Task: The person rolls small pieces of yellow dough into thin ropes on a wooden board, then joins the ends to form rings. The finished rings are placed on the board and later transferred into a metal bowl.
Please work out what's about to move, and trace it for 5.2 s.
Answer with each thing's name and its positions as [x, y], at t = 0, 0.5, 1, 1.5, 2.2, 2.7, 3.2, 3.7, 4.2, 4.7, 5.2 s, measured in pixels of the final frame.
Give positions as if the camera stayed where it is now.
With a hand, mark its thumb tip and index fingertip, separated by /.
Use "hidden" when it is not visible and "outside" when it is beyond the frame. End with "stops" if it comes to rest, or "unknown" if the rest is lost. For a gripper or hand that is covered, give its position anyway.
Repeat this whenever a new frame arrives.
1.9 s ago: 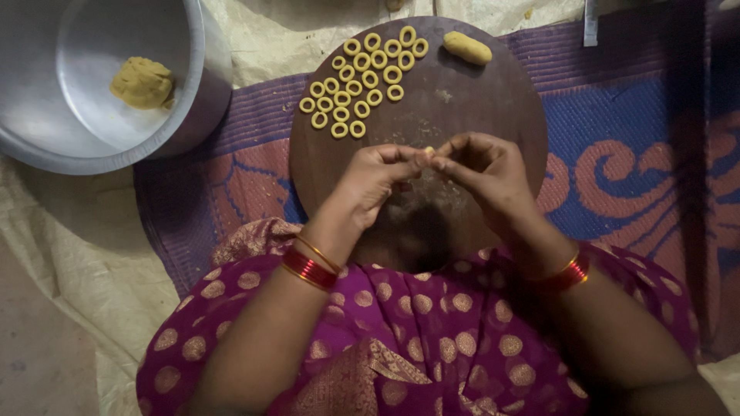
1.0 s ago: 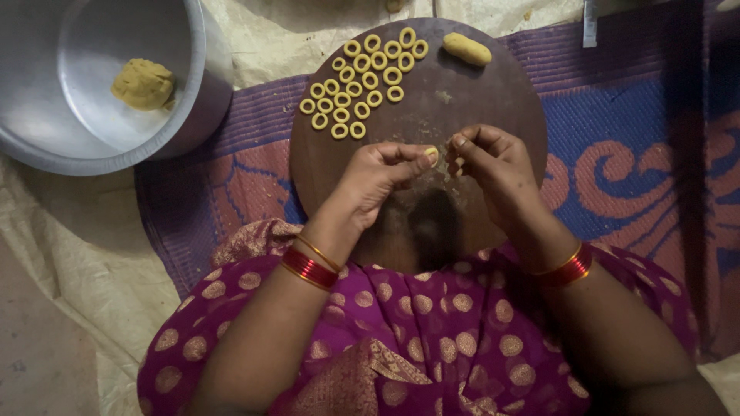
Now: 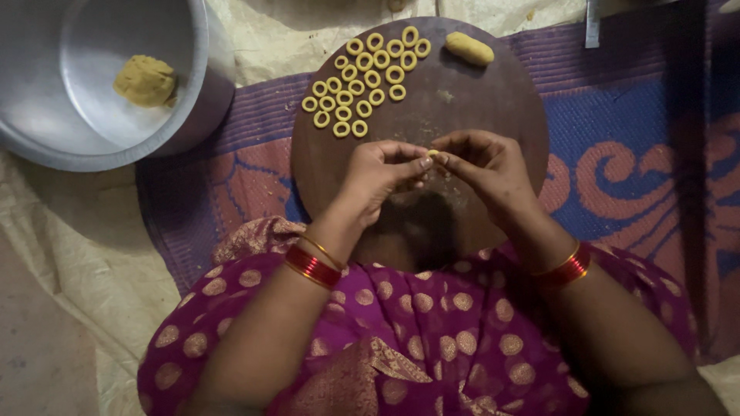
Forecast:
deep aluminium pot: [104, 62] [104, 62] [104, 62] [104, 62] [104, 62] [104, 62] [148, 85] [173, 124] [221, 160] stops
wide steel basin: hidden hidden hidden hidden hidden outside outside outside outside outside [254, 53]
yellow dough ring: [432, 154] [321, 131] [329, 136] [334, 143] stops
left hand: [424, 162]/[425, 156] [317, 126]/[310, 121] [323, 133]/[317, 129] [296, 133]/[283, 126] [301, 137]/[293, 132] [117, 116]/[164, 105] [172, 159]/[177, 169] [224, 204]/[128, 236] [418, 282]/[397, 250] [423, 263]/[402, 235] [421, 270]/[403, 256]
right hand: [440, 158]/[435, 146] [454, 143]/[449, 131] [454, 141]/[447, 132] [510, 118]/[540, 97] [533, 118]/[547, 111] [516, 110]/[550, 98] [513, 109]/[544, 99] [526, 101]/[564, 70] outside outside [446, 93]/[438, 70]

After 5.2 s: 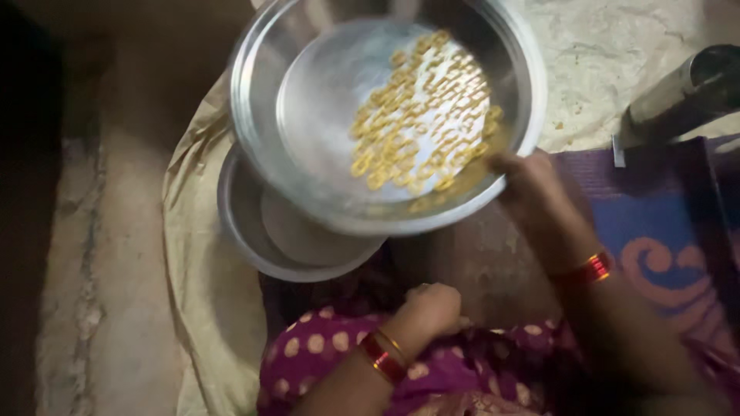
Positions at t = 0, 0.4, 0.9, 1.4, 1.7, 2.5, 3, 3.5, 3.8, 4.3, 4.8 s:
wide steel basin: [387, 106] [303, 172] [310, 166] [313, 188] [322, 210] [317, 224] [309, 196] stops
yellow dough ring: [470, 178] [470, 178] [470, 178] [470, 178] [470, 178] [470, 178] [470, 178] [470, 178] [485, 180] [474, 168] [496, 159]
yellow dough ring: [471, 166] [471, 166] [471, 166] [471, 166] [471, 166] [471, 166] [471, 166] [471, 166] [471, 166] [474, 158] [497, 139]
left hand: [466, 325]/[446, 313] [474, 323]/[471, 311] [492, 336]/[500, 315] [493, 357]/[497, 336] [500, 374]/[500, 352] [496, 364]/[492, 346] [470, 292]/[461, 278] [475, 271]/[463, 243] [480, 273]/[468, 250] [485, 270]/[472, 250] [513, 212]/[494, 201]
right hand: [493, 158]/[485, 145] [410, 206]/[401, 204] [413, 208]/[408, 205] [405, 244]/[398, 224] [408, 272]/[401, 253] [416, 274]/[410, 271] [514, 203]/[500, 209] [499, 187]/[500, 181] [486, 181]/[485, 170] [470, 167]/[479, 164] [500, 162]/[506, 147]

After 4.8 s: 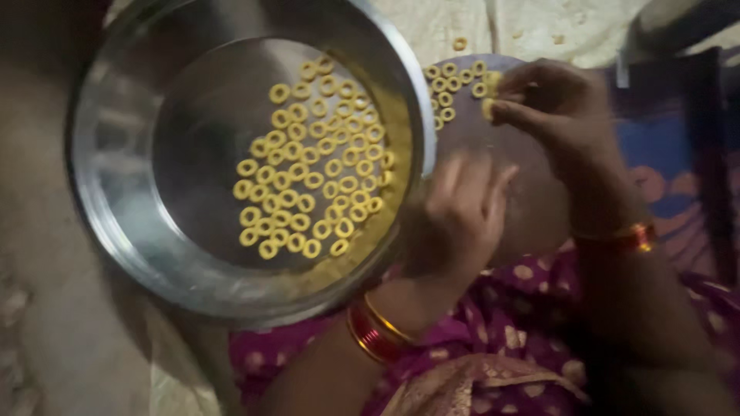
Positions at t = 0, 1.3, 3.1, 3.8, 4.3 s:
yellow dough ring: [489, 110] [246, 144] [260, 92] [266, 106] [266, 106]
yellow dough ring: [493, 83] [273, 114] hidden hidden hidden
yellow dough ring: [491, 91] [491, 91] [491, 91] [491, 91] [506, 81]
yellow dough ring: [479, 68] [479, 68] hidden [502, 75] [508, 74]
left hand: [509, 178]/[486, 164] [214, 154]/[207, 134] [268, 105]/[251, 102] [466, 160]/[443, 149] [465, 154]/[438, 147]
right hand: [494, 111]/[501, 91] [276, 114]/[280, 110] [417, 30]/[422, 25] [520, 72]/[513, 57] [514, 79]/[511, 69]

